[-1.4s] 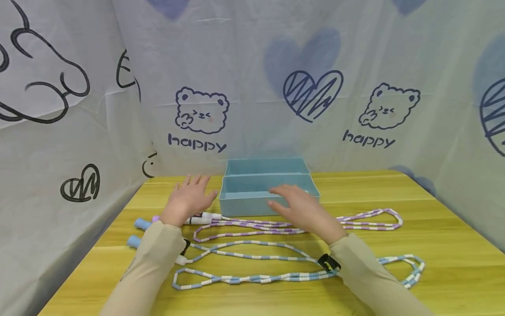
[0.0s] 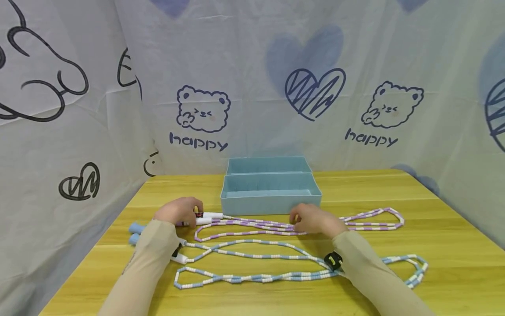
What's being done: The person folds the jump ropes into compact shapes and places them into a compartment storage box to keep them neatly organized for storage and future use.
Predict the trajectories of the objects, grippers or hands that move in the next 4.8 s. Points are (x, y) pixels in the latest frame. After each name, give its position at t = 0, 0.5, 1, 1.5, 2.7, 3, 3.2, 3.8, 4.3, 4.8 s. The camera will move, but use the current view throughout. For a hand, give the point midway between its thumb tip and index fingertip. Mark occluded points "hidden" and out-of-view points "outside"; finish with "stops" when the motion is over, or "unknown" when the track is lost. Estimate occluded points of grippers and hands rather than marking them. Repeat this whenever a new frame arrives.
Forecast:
purple and white beaded jump rope: (272, 226) (271, 227) (272, 229) (273, 227) (295, 191) (292, 159) (289, 164) (294, 169) (288, 163) (276, 145)
left hand: (200, 217) (198, 215) (202, 213) (207, 201) (262, 181) (265, 185) (265, 193) (266, 199) (253, 193) (265, 173)
right hand: (289, 223) (292, 223) (296, 228) (296, 228) (282, 177) (294, 160) (303, 156) (328, 141) (342, 146) (316, 145)

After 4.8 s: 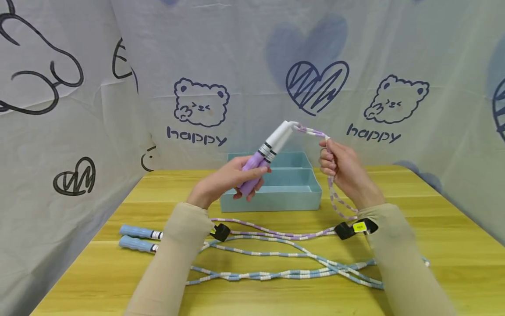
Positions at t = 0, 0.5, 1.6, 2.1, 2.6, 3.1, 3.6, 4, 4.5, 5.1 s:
purple and white beaded jump rope: (276, 143) (296, 175) (285, 176) (273, 176) (274, 188) (277, 193) (283, 198) (285, 201) (281, 184) (271, 170)
left hand: (265, 172) (281, 192) (271, 190) (260, 184) (267, 197) (272, 202) (270, 206) (275, 208) (270, 198) (261, 181)
right hand: (318, 143) (289, 159) (265, 181) (270, 201) (275, 193) (283, 187) (291, 174) (290, 175) (281, 189) (269, 199)

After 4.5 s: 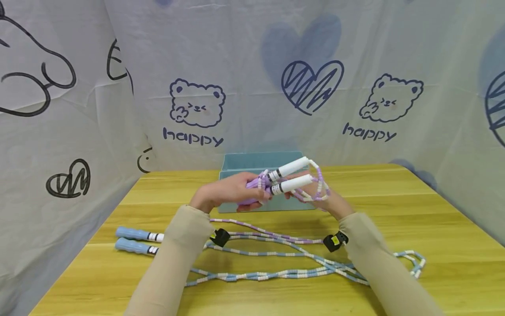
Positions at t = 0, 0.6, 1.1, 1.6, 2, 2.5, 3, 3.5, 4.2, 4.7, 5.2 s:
purple and white beaded jump rope: (278, 183) (267, 169) (267, 171) (267, 176) (269, 183) (269, 187) (277, 193) (282, 200) (278, 181) (273, 167) (266, 161)
left hand: (267, 197) (258, 181) (258, 180) (256, 184) (258, 189) (257, 195) (267, 198) (271, 203) (264, 194) (261, 179) (258, 175)
right hand: (278, 188) (266, 198) (264, 205) (270, 209) (276, 200) (282, 184) (288, 162) (294, 158) unknown

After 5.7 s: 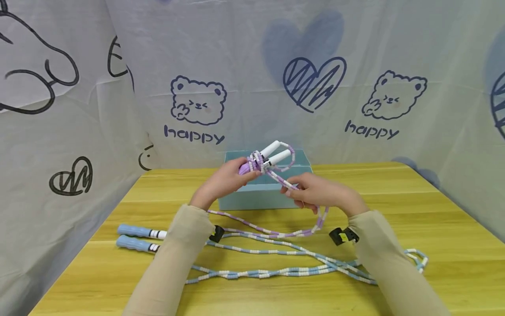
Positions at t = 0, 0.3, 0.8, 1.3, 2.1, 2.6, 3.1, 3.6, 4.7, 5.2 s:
purple and white beaded jump rope: (264, 162) (260, 159) (259, 162) (262, 164) (276, 186) (281, 191) (281, 184) (277, 172) (263, 157) (264, 160)
left hand: (256, 171) (252, 168) (249, 170) (252, 163) (268, 183) (273, 188) (271, 182) (267, 171) (257, 155) (258, 159)
right hand: (281, 194) (283, 194) (287, 192) (295, 181) (294, 158) (300, 153) (289, 169) unknown

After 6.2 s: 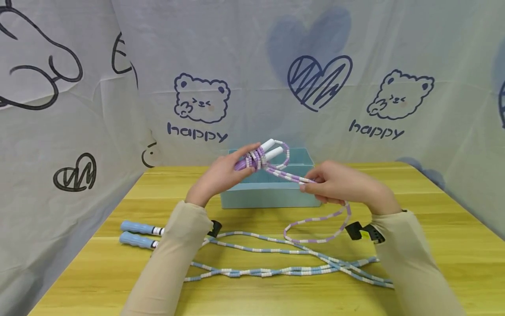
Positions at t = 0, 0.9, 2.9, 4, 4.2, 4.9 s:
purple and white beaded jump rope: (260, 158) (276, 178) (276, 170) (265, 146) stops
left hand: (256, 157) (267, 178) (263, 167) (253, 146) stops
right hand: (303, 194) (302, 151) (290, 180) (282, 182) (285, 184) (299, 172)

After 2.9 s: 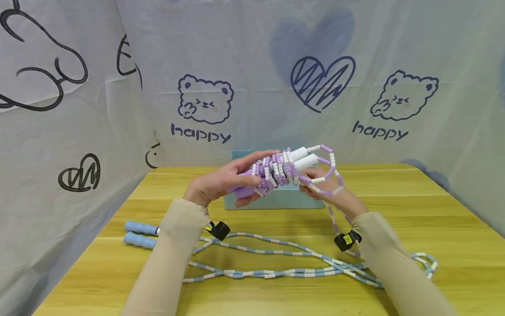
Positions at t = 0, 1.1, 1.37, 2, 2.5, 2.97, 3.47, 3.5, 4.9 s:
purple and white beaded jump rope: (280, 170) (269, 146) (267, 143) (267, 146) (268, 153) (272, 160) (278, 175) (279, 176) (281, 181)
left hand: (268, 167) (257, 146) (256, 144) (258, 146) (260, 155) (263, 161) (270, 175) stops
right hand: (294, 181) (286, 183) (289, 184) (303, 172) (304, 181) (321, 179) (317, 148) (317, 147) (309, 161)

